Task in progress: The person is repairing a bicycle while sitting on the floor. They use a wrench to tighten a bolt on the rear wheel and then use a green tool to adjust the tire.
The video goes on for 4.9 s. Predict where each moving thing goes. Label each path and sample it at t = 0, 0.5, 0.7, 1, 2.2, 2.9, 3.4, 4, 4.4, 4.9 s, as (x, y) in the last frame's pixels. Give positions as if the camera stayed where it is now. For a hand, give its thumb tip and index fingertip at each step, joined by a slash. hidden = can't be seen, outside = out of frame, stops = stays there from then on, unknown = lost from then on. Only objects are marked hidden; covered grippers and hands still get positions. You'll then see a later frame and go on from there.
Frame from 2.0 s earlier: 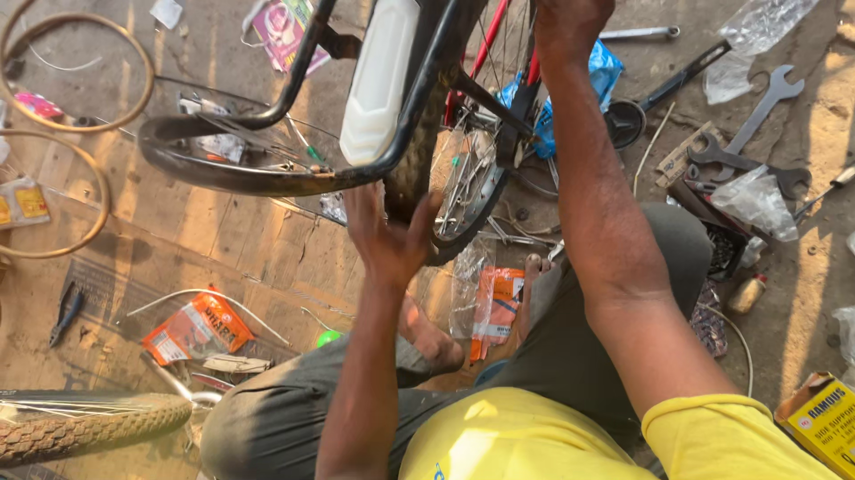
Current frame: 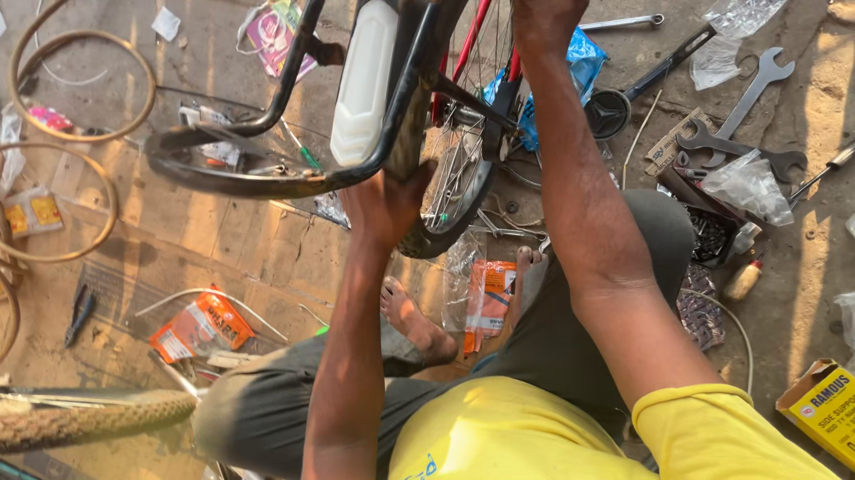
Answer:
bicycle rear wheel with knobby tire: (434, 160) (420, 164) (409, 164) (409, 162) (401, 172) (417, 172) (413, 169) (419, 167) (410, 165) (412, 167)
left hand: (430, 166)/(394, 144) (439, 247)/(429, 237) (402, 232)/(397, 221) (405, 179)/(415, 190) (409, 182)/(409, 178) (420, 177)/(416, 178) (420, 169)/(410, 171) (423, 174)/(413, 171) (414, 170)/(410, 165) (415, 180)/(421, 175)

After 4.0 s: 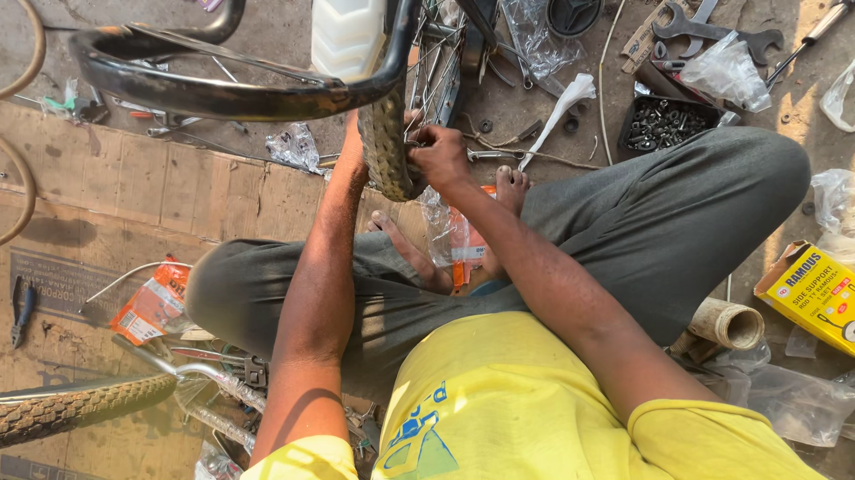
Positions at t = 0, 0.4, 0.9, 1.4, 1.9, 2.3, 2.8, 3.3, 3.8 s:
bicycle rear wheel with knobby tire: (403, 107) (395, 105) (396, 108) (398, 110) (397, 111) (396, 111) (397, 106) (399, 112) (384, 101)
small round metal spoke wrench: (410, 144) (404, 140) (415, 149) (415, 140) (418, 146) (410, 145) (408, 140) (415, 138) (422, 157)
left hand: (410, 114)/(397, 112) (402, 109)/(394, 105) (402, 122)/(408, 116) (412, 112)/(400, 116) (410, 108)/(407, 112) (407, 110)/(408, 117) (402, 107)/(405, 113) (350, 97)/(364, 91) (320, 93)/(268, 76)
right hand: (412, 153)/(408, 142) (407, 150)/(414, 153) (407, 149)/(418, 154) (418, 132)/(419, 137) (425, 139)/(417, 129) (415, 140)/(407, 133) (413, 150)/(403, 139) (407, 142)/(406, 135) (428, 154)/(422, 146)

